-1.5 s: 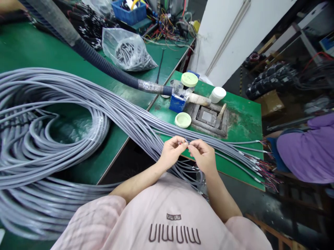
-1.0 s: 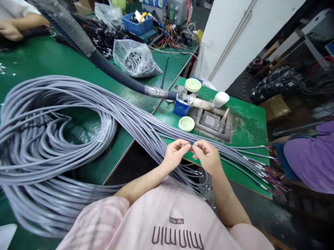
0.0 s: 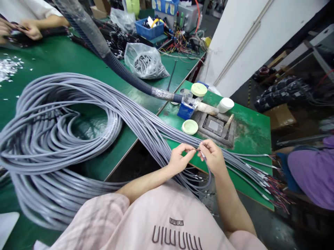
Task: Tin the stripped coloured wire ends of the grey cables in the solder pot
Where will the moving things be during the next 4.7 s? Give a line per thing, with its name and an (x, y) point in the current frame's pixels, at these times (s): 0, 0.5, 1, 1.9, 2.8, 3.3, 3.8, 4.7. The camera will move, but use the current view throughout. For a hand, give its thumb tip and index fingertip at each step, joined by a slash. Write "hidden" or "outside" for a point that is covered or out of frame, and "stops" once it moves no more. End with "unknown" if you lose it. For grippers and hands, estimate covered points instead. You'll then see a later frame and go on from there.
grey cable with stripped coloured wire ends: (209, 174) (230, 157) (234, 149) (234, 148) hidden hidden hidden hidden
grey cable with stripped coloured wire ends: hidden hidden hidden hidden (239, 175) (235, 176) (203, 168) (203, 172)
left hand: (195, 150)/(194, 151) (190, 146)/(191, 144) (190, 148)/(191, 147) (190, 149)/(191, 148) (199, 155)/(200, 150) (201, 164)/(199, 164) (205, 165)/(205, 163) (201, 152)/(201, 152)
right hand: (199, 144)/(199, 148) (217, 130)/(219, 132) (219, 125)/(221, 126) (219, 127)/(217, 127) (233, 201)/(232, 202) (234, 172)/(230, 166) (203, 175)/(197, 171) (204, 166)/(196, 172)

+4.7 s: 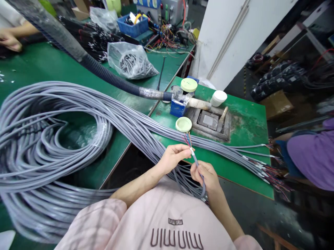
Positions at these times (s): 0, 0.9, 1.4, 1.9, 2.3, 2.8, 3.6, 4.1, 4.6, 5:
grey cable with stripped coloured wire ends: (199, 170) (198, 169) (198, 169) (198, 170) (199, 169) (198, 170) (203, 170) (206, 173) (203, 164) (206, 159)
left hand: (193, 150)/(193, 151) (185, 140)/(185, 146) (182, 140)/(181, 140) (190, 150)/(188, 149) (182, 138)/(182, 140) (187, 142)/(185, 144) (196, 150)/(193, 152) (191, 149)/(188, 151) (181, 144)/(179, 147) (176, 139)/(176, 136)
right hand: (198, 164)/(191, 171) (198, 164)/(193, 172) (198, 164)/(192, 171) (197, 164)/(191, 171) (199, 165)/(193, 172) (197, 163)/(191, 171) (196, 151)/(192, 146) (196, 150)/(192, 152) (187, 148)/(185, 150) (187, 136)/(187, 141)

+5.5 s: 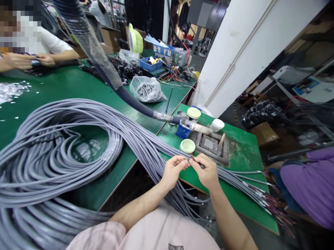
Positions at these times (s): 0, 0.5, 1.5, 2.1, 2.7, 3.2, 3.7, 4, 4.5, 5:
grey cable with stripped coloured wire ends: (210, 181) (216, 181) (218, 178) (227, 167) (225, 167) (225, 167) (227, 168) (220, 180) (210, 191) (212, 197)
left hand: (189, 161)/(187, 161) (185, 158)/(184, 156) (185, 164)/(186, 164) (185, 164)/(185, 164) (185, 164)/(186, 163) (185, 164)/(185, 163) (185, 164)/(186, 163) (189, 160)/(189, 157) (194, 164)/(192, 170) (199, 171)/(204, 175)
right hand: (191, 160)/(189, 165) (194, 149)/(194, 154) (191, 144)/(192, 146) (219, 142)/(219, 145) (215, 143)/(214, 144) (215, 142)/(215, 144) (215, 142)/(216, 146) (208, 151)/(206, 155) (195, 165)/(196, 172) (201, 176)/(198, 183)

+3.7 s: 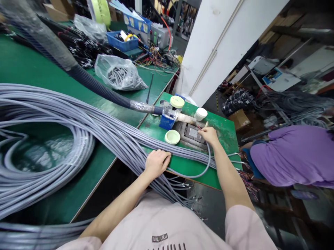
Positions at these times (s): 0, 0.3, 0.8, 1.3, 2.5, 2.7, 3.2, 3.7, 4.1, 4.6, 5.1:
grey cable with stripped coloured wire ends: (209, 154) (203, 168) (194, 180) (196, 185) (190, 181) (190, 183) (186, 182) (205, 153) (204, 163) (206, 144) (201, 133)
left hand: (170, 156)/(171, 155) (174, 153)/(174, 149) (178, 156)/(176, 162) (183, 162)/(188, 165) (186, 165)/(185, 168) (186, 166)/(185, 168) (177, 156)/(180, 158) (164, 150)/(166, 147) (172, 155)/(171, 156) (161, 143)/(161, 142) (163, 149)/(163, 148)
right hand: (199, 132)/(200, 135) (191, 141)/(190, 145) (179, 157)/(180, 163) (185, 167)/(183, 174) (182, 158)/(183, 157) (183, 154)/(181, 158) (184, 171)/(177, 167) (195, 149)/(188, 147) (195, 162)/(187, 159) (197, 142)/(190, 141) (186, 128)/(181, 128)

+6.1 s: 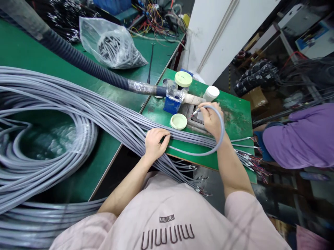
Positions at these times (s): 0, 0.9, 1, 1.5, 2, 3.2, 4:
grey cable with stripped coloured wire ends: (219, 116) (222, 117) (223, 117) (210, 169) (194, 179) (195, 180) (194, 182)
left hand: (169, 135)/(171, 135) (170, 135)/(171, 135) (170, 135)/(170, 135) (187, 145)/(189, 154) (189, 154)/(194, 161) (190, 155)/(190, 165) (186, 150)/(181, 151)
right hand: (201, 108)/(196, 108) (212, 107)/(209, 108) (213, 108)/(210, 108) (200, 157)/(192, 156) (192, 175)/(184, 174) (195, 175)/(185, 174) (194, 177)/(184, 175)

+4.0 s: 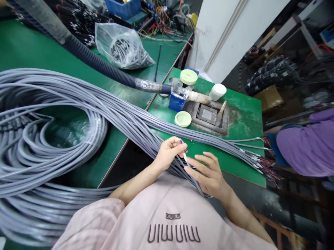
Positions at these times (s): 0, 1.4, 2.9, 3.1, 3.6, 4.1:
grey cable with stripped coloured wire ends: (194, 177) (216, 189) (200, 174) (200, 175) (200, 173) (199, 172)
left hand: (188, 145)/(183, 146) (218, 162)/(213, 149) (202, 156)/(194, 158) (204, 157)/(194, 160) (195, 146)/(189, 147) (192, 140)/(190, 141)
right hand: (196, 172)/(185, 170) (218, 184)/(210, 181) (192, 165)/(187, 168) (197, 161)/(194, 171) (197, 158)/(192, 163) (194, 158)/(190, 163)

